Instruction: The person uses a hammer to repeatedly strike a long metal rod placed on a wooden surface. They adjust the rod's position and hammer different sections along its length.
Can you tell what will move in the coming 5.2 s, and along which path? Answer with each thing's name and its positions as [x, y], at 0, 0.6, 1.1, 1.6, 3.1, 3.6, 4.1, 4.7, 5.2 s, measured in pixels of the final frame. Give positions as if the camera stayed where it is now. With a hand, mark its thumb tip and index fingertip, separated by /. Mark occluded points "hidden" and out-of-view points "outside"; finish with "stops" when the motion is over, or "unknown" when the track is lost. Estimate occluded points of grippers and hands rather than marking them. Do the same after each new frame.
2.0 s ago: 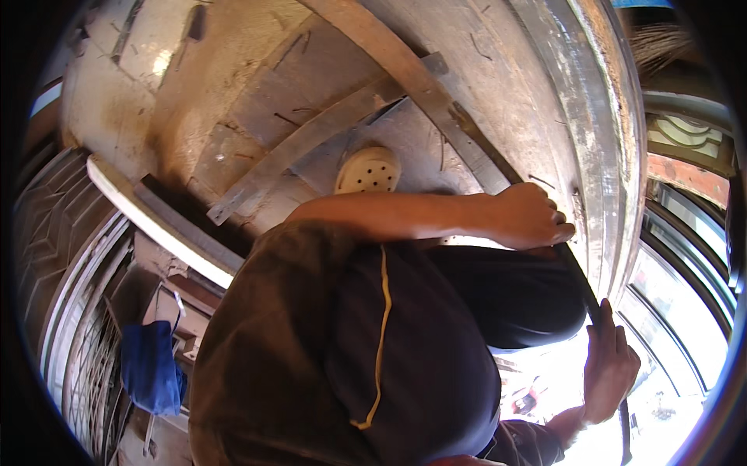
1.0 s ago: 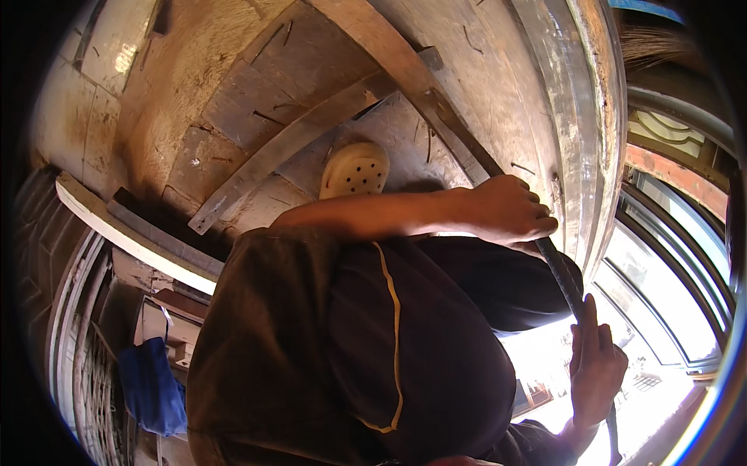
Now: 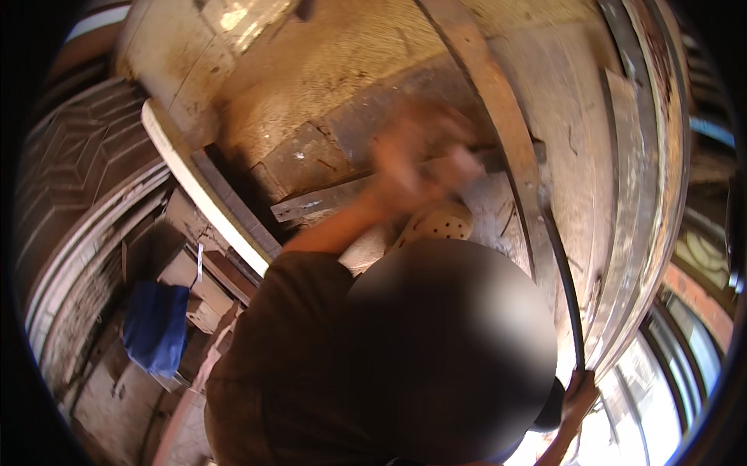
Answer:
long metal pry bar: [572, 303] [587, 198] [572, 185] stops
short narrow piece of wood: [303, 8] [308, 12] [313, 28] [320, 51] hidden hidden hidden hidden hidden
left hand: [459, 151]/[452, 129] [297, 32]/[278, 27] [315, 13]/[292, 13] [305, 58]/[295, 55] unknown
right hand: [578, 371]/[580, 377] [585, 264]/[587, 267] [599, 224]/[605, 217] unknown

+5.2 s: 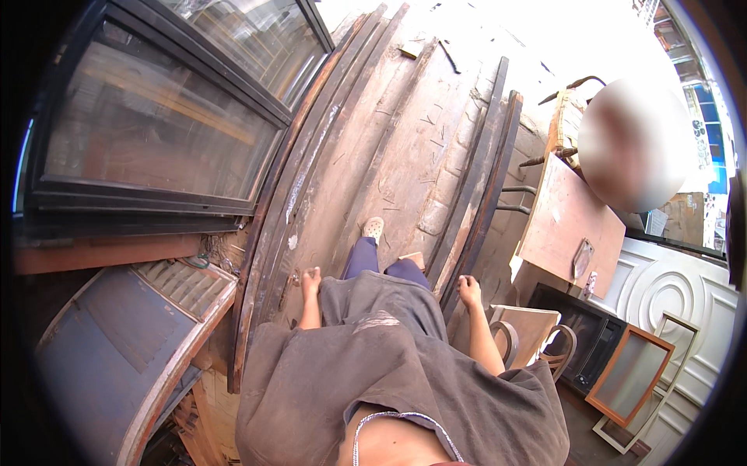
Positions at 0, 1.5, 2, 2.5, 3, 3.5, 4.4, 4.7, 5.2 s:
claw hammer with orange and black handle: [448, 56] [448, 56] [449, 59] [469, 61] [425, 79] [449, 102] [248, 318] [288, 357] [281, 381]
left hand: [321, 266]/[314, 268] [449, 78]/[432, 82] [460, 77]/[448, 91] [483, 85]/[476, 97] [470, 133]/[467, 144] [487, 276]/[483, 276] [411, 356]/[415, 348] [396, 421]/[396, 413] [331, 430]/[334, 424]
right hand: [464, 279]/[464, 280] [462, 73]/[466, 76] [454, 73]/[461, 74] [480, 70]/[486, 71] [432, 84]/[436, 85] [458, 106]/[460, 102] [261, 336]/[264, 329] [295, 372]/[298, 366] [285, 396]/[282, 387]

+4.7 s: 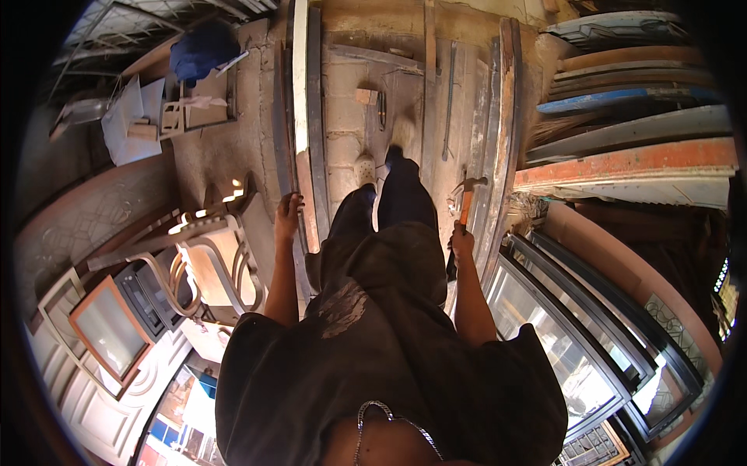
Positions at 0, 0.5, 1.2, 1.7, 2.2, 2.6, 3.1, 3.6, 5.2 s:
claw hammer with orange and black handle: [462, 224] [464, 135] [448, 104] [451, 108] [450, 98] [452, 97] [449, 100] [449, 102] [451, 91]
left hand: [293, 195]/[297, 194] [373, 85]/[369, 88] [446, 41]/[447, 39] [460, 60]/[460, 61] [455, 46]/[456, 46] stops
right hand: [454, 220]/[452, 233] [458, 123]/[462, 136] [437, 88]/[442, 92] [439, 93]/[442, 96] [438, 86]/[444, 81] [440, 85]/[445, 78] [438, 89]/[444, 79] [438, 89]/[444, 83] [441, 76]/[443, 69]

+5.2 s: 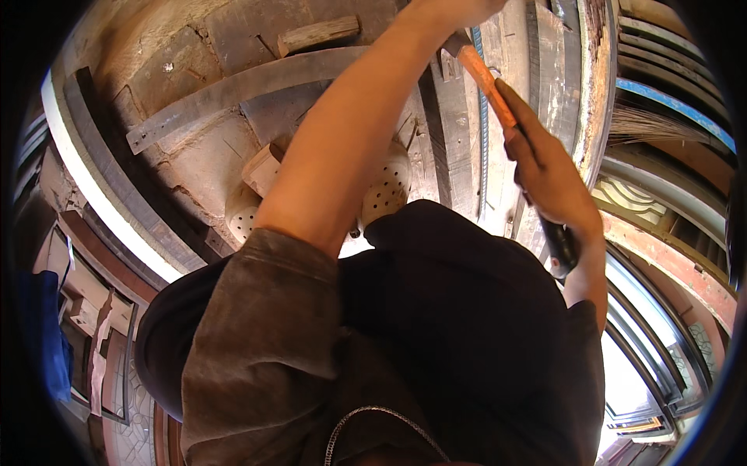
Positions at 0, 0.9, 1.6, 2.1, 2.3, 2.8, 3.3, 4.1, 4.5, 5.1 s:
claw hammer with orange and black handle: [514, 134] [498, 162] [497, 135] [488, 144] [491, 148] [493, 138] [485, 136] [494, 139] [496, 139] [505, 138]
left hand: outside [542, 30]/[536, 24] outside [542, 2]/[532, 3] [553, 5]/[542, 6] outside outside outside outside outside
right hand: [512, 130]/[504, 87] [498, 168]/[497, 126] [493, 138]/[496, 94] [484, 153]/[491, 107] [487, 156]/[494, 111] [490, 141]/[496, 95] [478, 144]/[484, 95] [491, 140]/[492, 96] [493, 146]/[492, 99] [535, 123]/[512, 101]

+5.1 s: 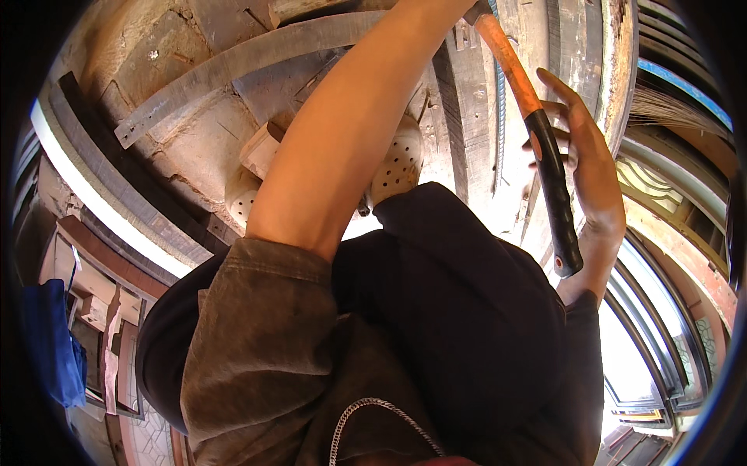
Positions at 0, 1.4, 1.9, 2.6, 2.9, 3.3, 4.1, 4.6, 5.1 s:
claw hammer with orange and black handle: [535, 116] [531, 118] [529, 108] [533, 118] [544, 100] [532, 109] [538, 110] stops
square wooden block: [260, 150] [260, 150] [260, 150] [251, 158] [256, 154] [255, 154] [283, 176] [375, 165] [480, 162]
left hand: outside [589, 129]/[548, 107] [590, 129]/[544, 109] [579, 152]/[545, 118] [574, 129]/[549, 101] [563, 137]/[547, 113] [577, 127]/[549, 104] [578, 124]/[550, 105] [577, 119]/[551, 103]
right hand: [573, 105]/[544, 77] [504, 109]/[499, 113] [508, 107]/[507, 110] [286, 180]/[266, 135] [290, 178]/[258, 138] [281, 186]/[256, 138] [310, 184]/[284, 146] [387, 183]/[394, 136] [484, 185]/[524, 144]

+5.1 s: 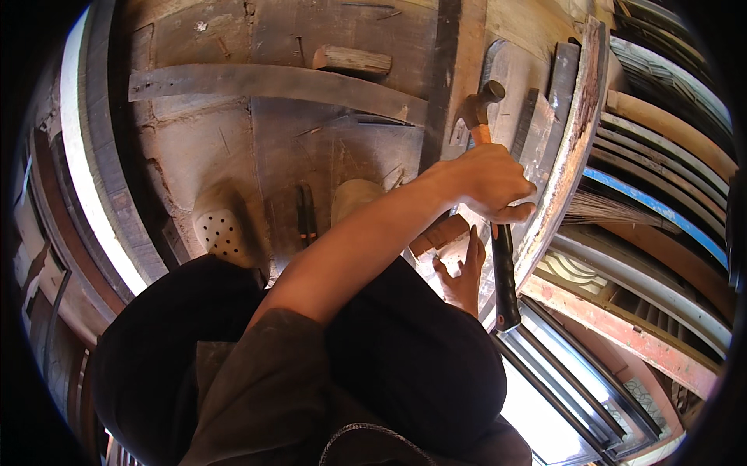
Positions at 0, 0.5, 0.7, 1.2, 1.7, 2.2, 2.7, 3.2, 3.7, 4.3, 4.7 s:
square wooden block: [440, 236] [482, 246] [585, 183] [584, 65] [505, 80] [575, 41] [501, 80] [611, 33] [499, 86] [494, 92] [499, 100]
right hand: [431, 260]/[472, 230] [493, 246]/[508, 234] [582, 183]/[616, 165] [586, 67]/[599, 37] [513, 103]/[516, 46] [553, 53]/[574, 23] [509, 94]/[517, 51] [590, 47]/[608, 31] [509, 102]/[517, 52] [540, 77]/[559, 40] [509, 114]/[513, 68]

